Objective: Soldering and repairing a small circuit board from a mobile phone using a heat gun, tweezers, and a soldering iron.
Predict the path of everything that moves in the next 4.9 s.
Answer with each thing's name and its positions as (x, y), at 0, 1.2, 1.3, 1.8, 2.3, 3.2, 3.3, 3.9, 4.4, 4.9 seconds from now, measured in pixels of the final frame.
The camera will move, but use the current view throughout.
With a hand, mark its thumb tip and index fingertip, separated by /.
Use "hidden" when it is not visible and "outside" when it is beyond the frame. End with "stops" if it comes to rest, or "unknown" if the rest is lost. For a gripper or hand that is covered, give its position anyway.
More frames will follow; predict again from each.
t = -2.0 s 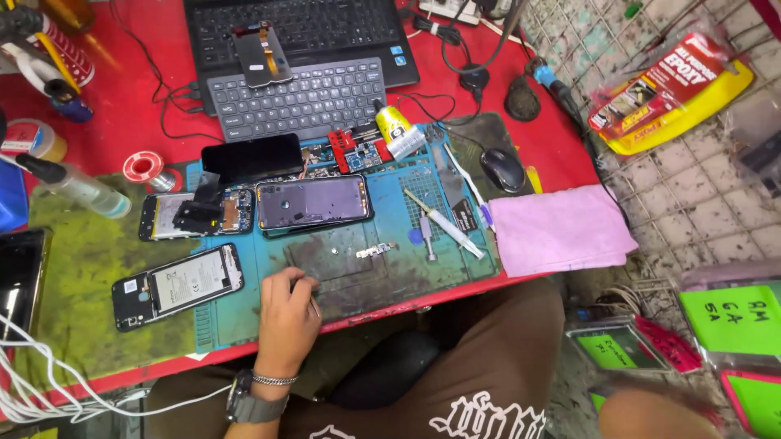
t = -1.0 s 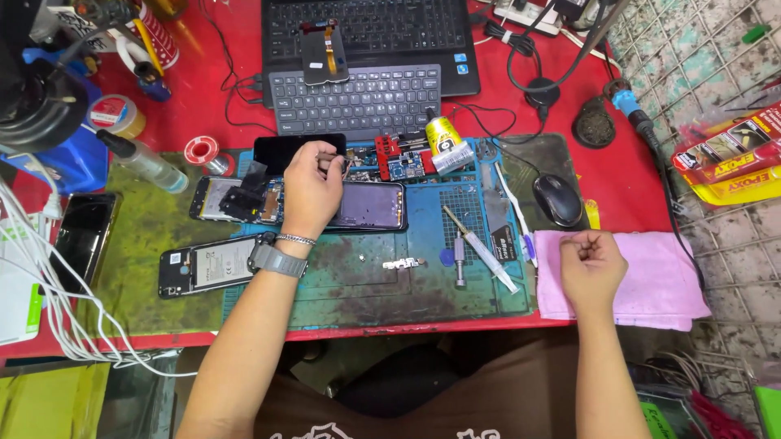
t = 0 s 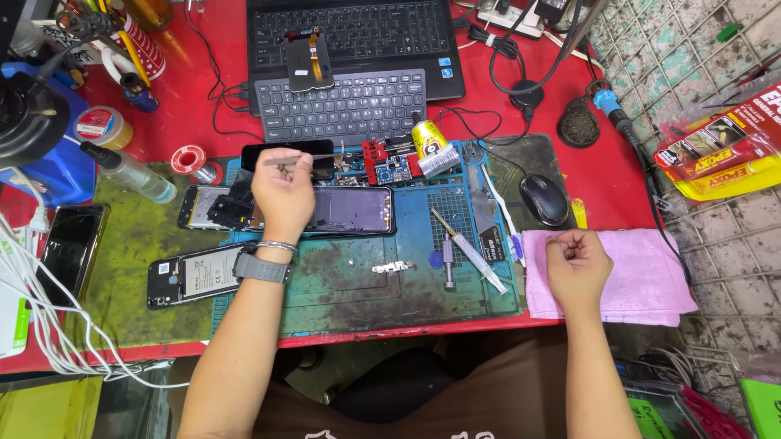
metal tweezers: (283, 162) (284, 307) (275, 308) (308, 372) (312, 366) (319, 340) (323, 336) (315, 334) (315, 337) (303, 326)
copper desoldering braid strip: hidden (372, 302) (374, 305) (381, 316) (372, 324) (374, 338) (377, 336) (363, 344) (371, 343) (399, 317)
left hand: (304, 157)/(297, 154) (285, 301)/(274, 303) (276, 304)/(267, 304) (315, 377)/(312, 376) (321, 371)/(312, 366) (326, 335)/(317, 340) (329, 331)/(320, 336) (323, 333)/(317, 331) (323, 334)/(313, 333) (299, 324)/(291, 321)
right hand: (555, 240)/(560, 241) (397, 325)/(402, 323) (423, 316)/(427, 314) (407, 331)/(399, 326) (404, 340)/(399, 334) (388, 341)/(388, 342) (386, 341)/(387, 343) (393, 333)/(392, 320) (403, 318)/(400, 322) (429, 304)/(423, 307)

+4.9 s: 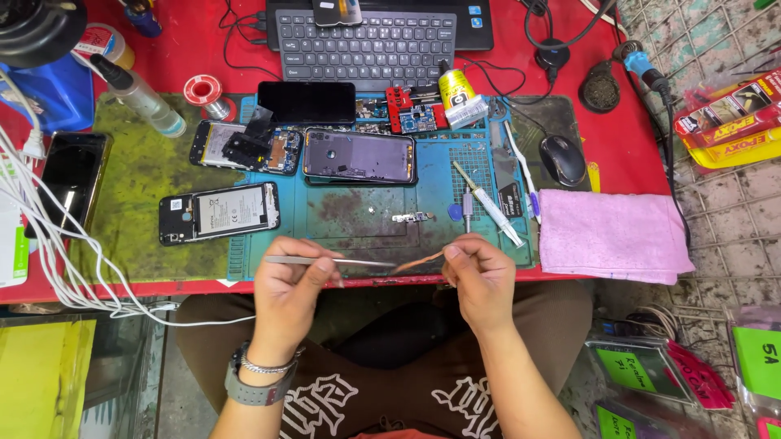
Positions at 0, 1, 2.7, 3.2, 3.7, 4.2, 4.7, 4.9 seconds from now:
metal tweezers: (330, 261) (349, 272) (319, 225) (317, 229) (318, 231) (317, 233) (321, 239) (322, 238)
copper desoldering braid strip: (420, 261) (401, 277) (362, 233) (363, 238) (363, 242) (361, 246) (362, 256) (362, 256)
blue-handled scissors: hidden hidden (681, 218) (556, 284) (470, 301) (410, 297) (393, 288) (392, 287)
left hand: (326, 259)/(317, 256) (346, 268)/(335, 264) (317, 222)/(308, 220) (315, 228)/(307, 224) (315, 229)/(307, 225) (314, 232)/(306, 226) (320, 235)/(313, 230) (320, 236)/(313, 230)
right hand: (450, 249)/(445, 251) (435, 262)/(432, 264) outside/(752, 230) (597, 313)/(551, 286) (457, 334)/(447, 304) (404, 339)/(395, 308) (387, 324)/(383, 295) (387, 326)/(383, 295)

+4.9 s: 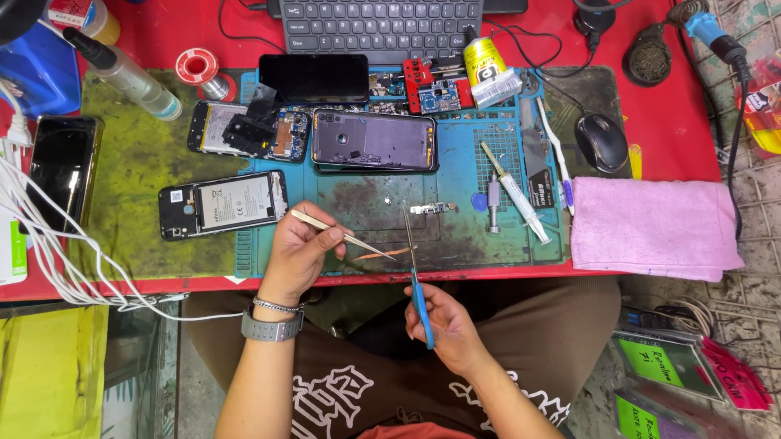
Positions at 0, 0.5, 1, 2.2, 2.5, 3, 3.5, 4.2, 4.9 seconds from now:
copper desoldering braid strip: (384, 254) (383, 254) (384, 254) (381, 244) (381, 245) (385, 242) (386, 236) stops
blue-handled scissors: (415, 282) (415, 281) (416, 281) (449, 278) (636, 229) (645, 230) stops
blue soldering iron: (704, 28) (704, 28) (704, 28) (704, 28) (704, 28) (704, 28) (704, 28) outside (720, 77)
right hand: (412, 327)/(406, 292) (411, 325)/(406, 292) (411, 325)/(406, 292) (445, 316)/(445, 286) (625, 265)/(646, 240) (634, 257)/(651, 237) (683, 73)/(712, 63) outside (720, 65)/(723, 78)

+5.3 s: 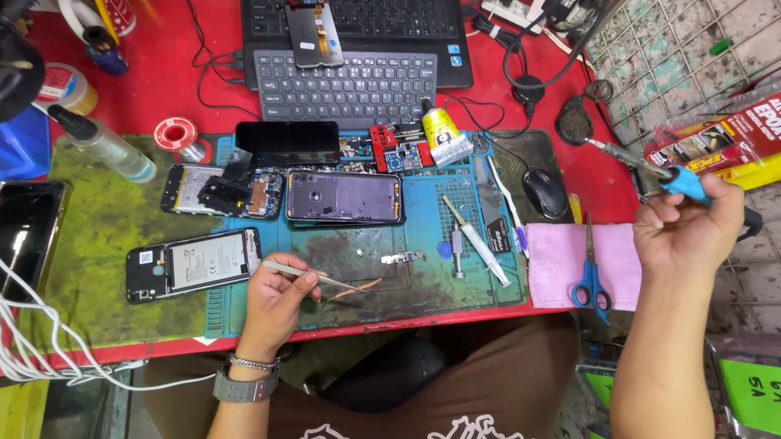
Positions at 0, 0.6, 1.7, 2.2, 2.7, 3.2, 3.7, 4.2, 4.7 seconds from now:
metal tweezers: (315, 277) (302, 270) (380, 292) stops
copper desoldering braid strip: (356, 289) (349, 274) (379, 272) stops
blue soldering iron: (679, 182) (505, 280) (448, 313) (446, 313) (446, 314) (443, 315) stops
left hand: (311, 275)/(304, 268) (305, 267)/(292, 262) (376, 315)/(385, 322) (379, 317)/(386, 321) (380, 317)/(386, 318) (387, 321)/(387, 317) (388, 326)/(388, 319) (385, 322)/(388, 317) (383, 318)/(386, 317)
right hand: (708, 178)/(693, 194) (527, 290)/(518, 273) (450, 332)/(453, 324) (449, 334)/(451, 324) (449, 333)/(450, 325) (445, 333)/(445, 328) (444, 335)/(444, 327) stops

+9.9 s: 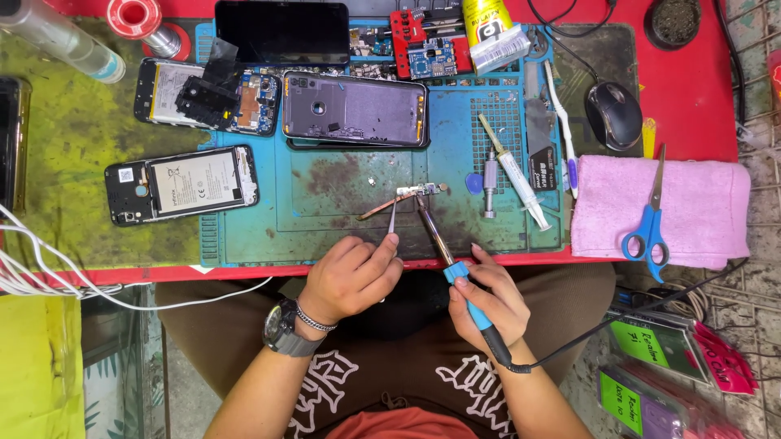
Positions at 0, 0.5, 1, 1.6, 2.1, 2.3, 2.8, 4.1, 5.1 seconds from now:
metal tweezers: (392, 228) (391, 228) (390, 229) (391, 228) (392, 230) (395, 233) (393, 232) hidden (376, 211)
blue soldering iron: (456, 273) (458, 273) (458, 275) (458, 276) (460, 276) (467, 276) (463, 277) outside (769, 20)
left hand: (394, 265)/(399, 263) (393, 263)/(398, 262) (392, 265)/(397, 263) (394, 264)/(399, 263) (393, 267)/(398, 265) (392, 272)/(398, 268) (393, 271)/(398, 266) (355, 244)/(362, 251) (364, 239)/(371, 244)
right hand: (453, 287)/(454, 281) (455, 288)/(456, 282) (456, 291)/(456, 285) (453, 289)/(454, 284) (457, 292)/(457, 286) (465, 292)/(467, 285) (460, 294)/(462, 287) outside (764, 6)/outside

